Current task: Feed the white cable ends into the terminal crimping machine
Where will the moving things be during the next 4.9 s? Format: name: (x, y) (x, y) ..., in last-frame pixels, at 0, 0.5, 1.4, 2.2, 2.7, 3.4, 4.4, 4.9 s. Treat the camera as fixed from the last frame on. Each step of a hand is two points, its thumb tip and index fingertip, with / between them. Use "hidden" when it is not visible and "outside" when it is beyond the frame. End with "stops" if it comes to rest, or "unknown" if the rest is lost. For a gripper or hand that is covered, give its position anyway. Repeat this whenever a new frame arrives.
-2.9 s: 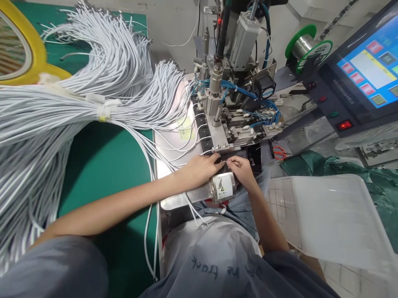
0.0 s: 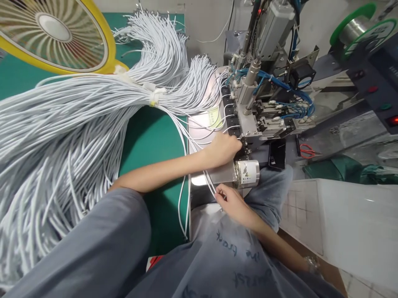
white cable: (198, 146) (210, 140) stops
white cable: (210, 182) (209, 146) (210, 142) (209, 143) (208, 143) (209, 142) (205, 145) (205, 143)
left hand: (233, 147)/(232, 151) (258, 154)/(259, 157) (253, 151)/(260, 155) (246, 151)/(257, 157) (244, 151)/(254, 155) (248, 153)/(249, 157) (236, 151)/(243, 149) (238, 151)/(246, 149)
right hand: (218, 195)/(217, 198) (265, 153)/(265, 152) (266, 150)/(261, 153) (264, 150)/(260, 154) (264, 149)/(258, 154) (264, 149)/(257, 154) (255, 149)/(253, 150) (252, 147)/(251, 150)

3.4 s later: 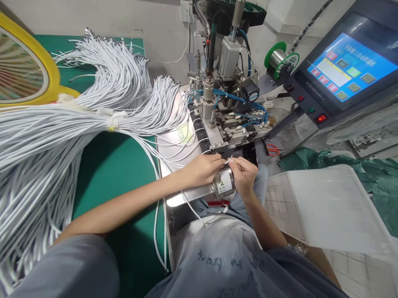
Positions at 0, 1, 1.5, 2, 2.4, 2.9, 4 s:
left hand: (218, 166)/(221, 169) (210, 164)/(216, 162) (211, 165)/(219, 161) (211, 164)/(219, 160) (213, 164)/(218, 161) (212, 164)/(217, 162) (215, 165)/(212, 169)
right hand: (231, 160)/(226, 166) (227, 160)/(225, 161) (223, 158)/(224, 161) (223, 158)/(224, 161) (223, 158)/(224, 161) (223, 156)/(223, 160) (203, 207)/(200, 211)

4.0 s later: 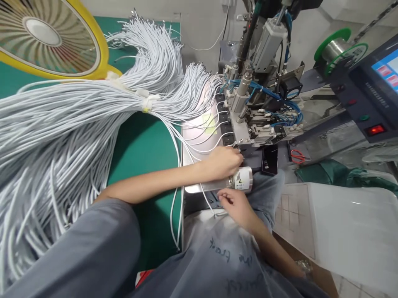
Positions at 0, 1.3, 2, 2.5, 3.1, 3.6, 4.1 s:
white cable: (195, 157) (201, 148) stops
white cable: (207, 199) (196, 151) (194, 150) (194, 151) (194, 152) (194, 153) (191, 150)
left hand: (236, 159)/(232, 162) (248, 159)/(251, 162) (242, 157)/(241, 159) (231, 157)/(235, 158) (233, 158)/(238, 156) (231, 158)/(235, 157) (222, 151)/(222, 155)
right hand: (218, 197)/(213, 200) (256, 157)/(251, 159) (251, 157)/(251, 166) (249, 155)/(245, 156) (245, 154)/(245, 157) (244, 153)/(244, 158) (239, 175)/(236, 181)

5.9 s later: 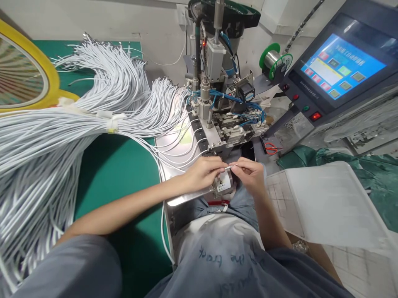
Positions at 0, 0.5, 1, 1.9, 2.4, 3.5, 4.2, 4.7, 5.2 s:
white cable: (174, 167) (175, 167) (172, 168) (172, 166) (171, 167) (171, 167) (168, 169) (166, 168) (173, 176)
white cable: (163, 228) (163, 228) (163, 228) (163, 228) (163, 228) (163, 228) (163, 228) (157, 233) (163, 168)
left hand: (225, 169)/(229, 173) (227, 171)/(228, 175) (223, 167)/(225, 169) (209, 163)/(216, 162) (210, 165)/(216, 162) (205, 166)/(204, 170) (203, 165)/(204, 169) (200, 159)/(203, 161) (232, 188)/(225, 191)
right hand: (231, 167)/(228, 168) (229, 167)/(225, 172) (229, 165)/(227, 169) (222, 158)/(222, 160) (221, 157)/(222, 160) (225, 160)/(217, 158) (228, 157)/(229, 163) (160, 228)/(177, 233) unknown

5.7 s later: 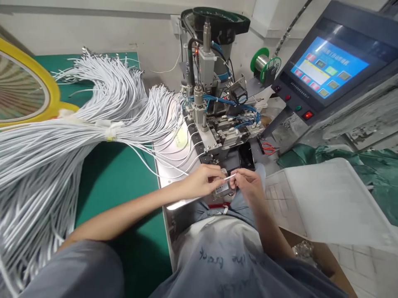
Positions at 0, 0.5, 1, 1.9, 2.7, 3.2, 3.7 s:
white cable: (174, 166) (172, 174) (173, 171) (159, 175) stops
left hand: (226, 180)/(227, 185) (224, 178)/(225, 182) (221, 176)/(226, 179) (206, 165)/(211, 163) (207, 166)/(214, 162) (207, 166)/(213, 164) (201, 168)/(201, 172)
right hand: (235, 175)/(230, 176) (228, 173)/(224, 178) (228, 173)/(223, 176) (224, 161)/(221, 161) (218, 160)/(220, 163) (216, 158)/(220, 163) (219, 156)/(222, 163)

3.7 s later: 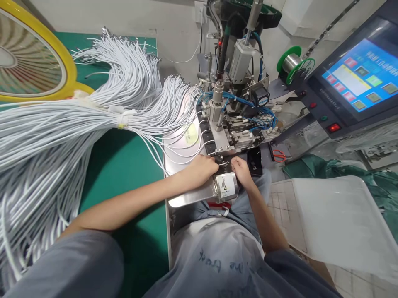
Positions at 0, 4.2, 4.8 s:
tied bundle of white cables: (122, 122) hidden (126, 134)
right hand: (230, 158)/(232, 165) (151, 169)/(142, 161) (135, 142)/(128, 135)

